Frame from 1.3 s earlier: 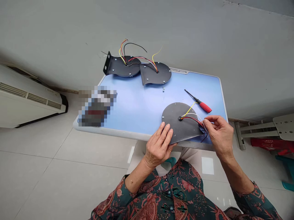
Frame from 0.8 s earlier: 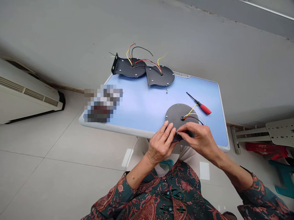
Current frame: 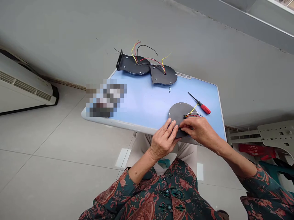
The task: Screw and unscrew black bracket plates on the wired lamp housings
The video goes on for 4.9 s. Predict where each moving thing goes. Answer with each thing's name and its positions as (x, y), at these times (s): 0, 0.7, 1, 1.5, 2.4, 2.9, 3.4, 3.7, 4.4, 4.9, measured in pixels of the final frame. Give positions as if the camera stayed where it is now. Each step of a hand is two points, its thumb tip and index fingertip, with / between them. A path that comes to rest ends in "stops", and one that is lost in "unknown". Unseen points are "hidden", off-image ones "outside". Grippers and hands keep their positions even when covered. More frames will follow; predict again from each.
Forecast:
red-handled screwdriver: (201, 105) (201, 105) (201, 105) (201, 105) (201, 105) (201, 105) (201, 105) (201, 105) (224, 120) (205, 121)
right hand: (184, 128)/(180, 129) (184, 130)/(181, 130) (183, 129)/(179, 132) (183, 128)/(181, 132) (183, 128)/(183, 130) (181, 129)/(183, 130) (206, 106)/(203, 107) (204, 110)/(202, 107) (232, 113)/(228, 114) (203, 118)/(206, 117)

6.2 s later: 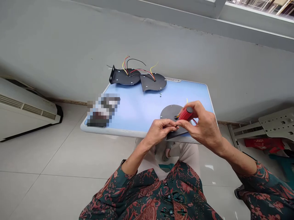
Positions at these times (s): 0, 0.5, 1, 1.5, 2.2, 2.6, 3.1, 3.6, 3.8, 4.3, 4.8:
red-handled screwdriver: (183, 117) (184, 118) (183, 118) (187, 116) (184, 116) (183, 115) (209, 88) (204, 104) (197, 106) (194, 107) (195, 104)
small silver screw: hidden hidden hidden hidden hidden hidden hidden hidden hidden (169, 97) (187, 104)
left hand: (177, 126)/(178, 128) (176, 129)/(178, 131) (176, 127)/(178, 132) (175, 128)/(177, 133) (175, 121)/(176, 126) (174, 121)/(176, 126) (164, 105)/(165, 107) (159, 97)/(160, 98) (160, 96)/(161, 97) (171, 95)/(168, 96) (189, 103)/(187, 104)
right hand: (176, 117)/(184, 114) (178, 111)/(188, 115) (181, 112)/(186, 114) (182, 110)/(197, 117) (186, 112)/(184, 111) (178, 111)/(193, 119) (219, 77)/(216, 83) (206, 87)/(203, 95) (190, 96)/(190, 99) (190, 96)/(190, 96) (188, 103)/(188, 107)

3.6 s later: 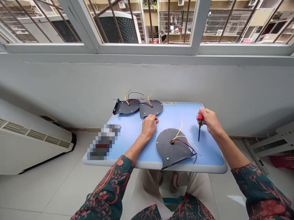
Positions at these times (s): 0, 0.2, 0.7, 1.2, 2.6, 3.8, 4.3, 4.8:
red-handled screwdriver: (200, 123) (195, 126) (191, 128) (189, 126) stops
small silver screw: hidden hidden (162, 123) (176, 130) (177, 150) (177, 156) (177, 157) (187, 149)
left hand: (157, 121)/(158, 122) (157, 120)/(158, 121) (164, 121)/(162, 121) (178, 130)/(177, 130) (179, 150)/(175, 146) (180, 156)/(175, 152) (180, 157)/(174, 152) (180, 163)/(181, 158)
right hand: (198, 108)/(198, 115) (185, 117)/(187, 120) (184, 118)/(185, 117) (178, 129)/(178, 133) (178, 150)/(179, 152) (176, 157)/(176, 158) (176, 158)/(176, 158) (187, 147)/(187, 150)

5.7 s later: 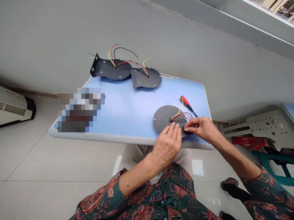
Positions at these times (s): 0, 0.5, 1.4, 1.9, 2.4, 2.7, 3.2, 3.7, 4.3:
red-handled screwdriver: (189, 106) (189, 106) (189, 106) (189, 107) (245, 114) (202, 119) (201, 120) (199, 119) (192, 117)
left hand: (179, 137)/(181, 128) (178, 137)/(180, 128) (178, 138)/(180, 129) (177, 139)/(180, 130) (176, 138)/(182, 129) (177, 138)/(182, 128) (177, 138)/(182, 129) (182, 136)/(183, 130) (187, 127)/(186, 130)
right hand: (185, 129)/(184, 130) (185, 129)/(185, 130) (185, 128)/(186, 129) (186, 106)/(188, 105) (239, 112)/(243, 108) (199, 119)/(203, 113) (197, 119)/(203, 115) (195, 120)/(201, 115) (208, 117)/(211, 100)

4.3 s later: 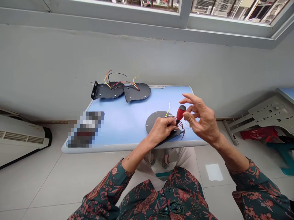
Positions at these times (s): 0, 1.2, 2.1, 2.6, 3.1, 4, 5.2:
red-handled screwdriver: (179, 117) (180, 116) (184, 119) (181, 119) (181, 117) (196, 121) (176, 100)
left hand: (176, 127)/(176, 130) (174, 127)/(174, 132) (170, 129)/(178, 128) (175, 129)/(176, 132) (174, 128)/(175, 132) (161, 142)/(162, 140) (144, 103)/(147, 104)
right hand: (181, 113)/(180, 99) (178, 109)/(182, 111) (181, 113)/(189, 118) (178, 112)/(176, 111) (178, 109)/(182, 112) (187, 122)/(188, 124) (169, 101)/(166, 102)

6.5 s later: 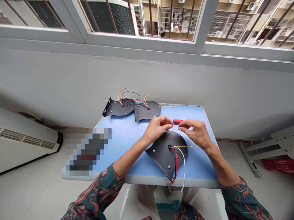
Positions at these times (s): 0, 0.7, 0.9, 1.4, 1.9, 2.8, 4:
small silver screw: (178, 128) (180, 135) stops
left hand: (174, 126)/(173, 126) (172, 140)/(176, 133) (172, 140)/(176, 133) (172, 140)/(176, 133) (172, 139)/(176, 133) (173, 139)/(178, 138) (170, 139)/(173, 133)
right hand: (179, 127)/(178, 129) (181, 134)/(180, 136) stops

